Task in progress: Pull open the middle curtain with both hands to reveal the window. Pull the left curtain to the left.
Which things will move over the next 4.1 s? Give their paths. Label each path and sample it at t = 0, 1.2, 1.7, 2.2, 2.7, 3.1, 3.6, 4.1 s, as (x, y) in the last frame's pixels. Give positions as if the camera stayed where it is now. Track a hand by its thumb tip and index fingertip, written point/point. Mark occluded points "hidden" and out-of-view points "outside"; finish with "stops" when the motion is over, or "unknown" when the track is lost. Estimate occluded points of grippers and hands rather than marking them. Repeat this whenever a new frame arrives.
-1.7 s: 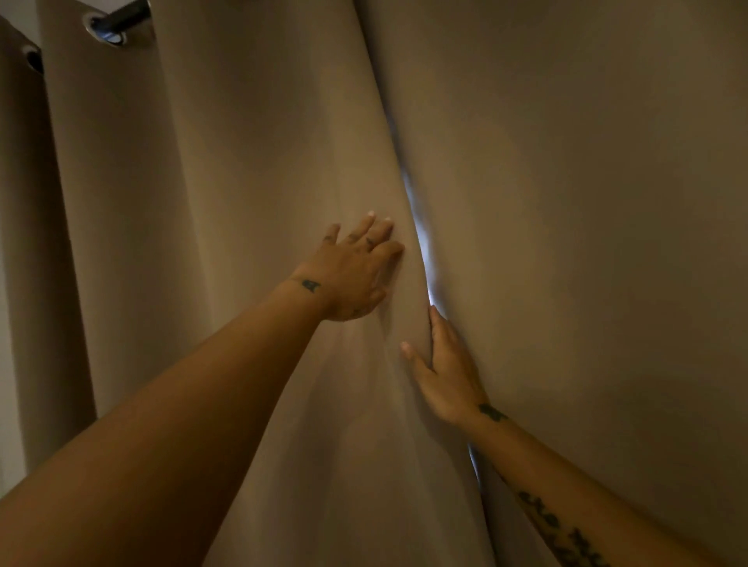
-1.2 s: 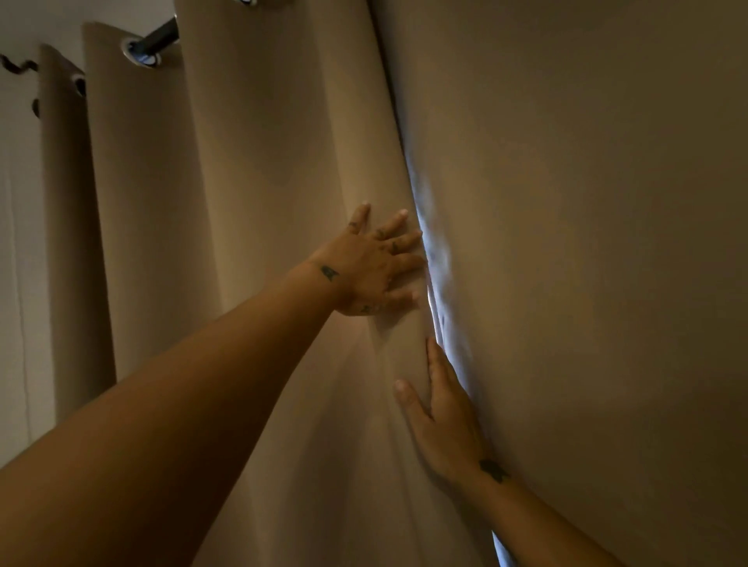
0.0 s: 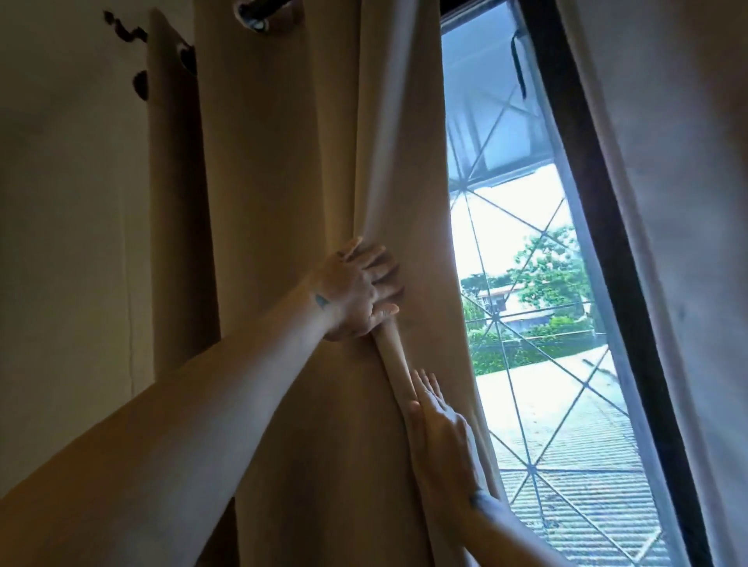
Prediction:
brown curtain panel: (321, 286) (209, 322) (192, 331) (202, 326) (231, 299) (229, 294) (216, 305) (227, 362)
left hand: (400, 301)/(410, 271) (185, 338)/(198, 311) (156, 342)/(165, 317) (167, 348)/(179, 320) (207, 294)/(211, 266) (221, 261)/(214, 230) (205, 269)/(193, 234) (223, 348)/(223, 313)
right hand: (413, 394)/(410, 370) (182, 414)/(192, 389) (151, 413)/(158, 388) (153, 424)/(165, 405) (178, 409)/(217, 383) (217, 386)/(220, 373) (206, 397)/(216, 384) (210, 481)/(230, 436)

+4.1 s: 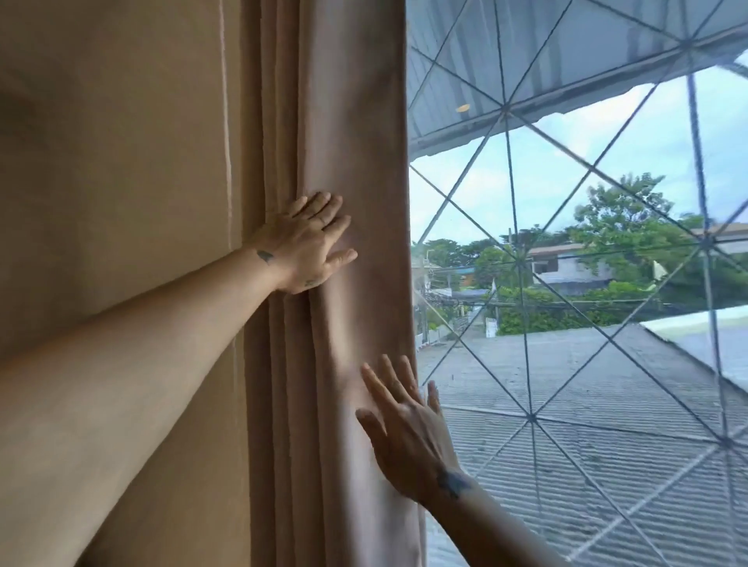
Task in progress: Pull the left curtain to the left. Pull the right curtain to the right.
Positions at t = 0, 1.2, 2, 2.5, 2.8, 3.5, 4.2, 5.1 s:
left hand: (353, 248)/(347, 206) outside unknown
right hand: (359, 407)/(362, 356) outside outside unknown

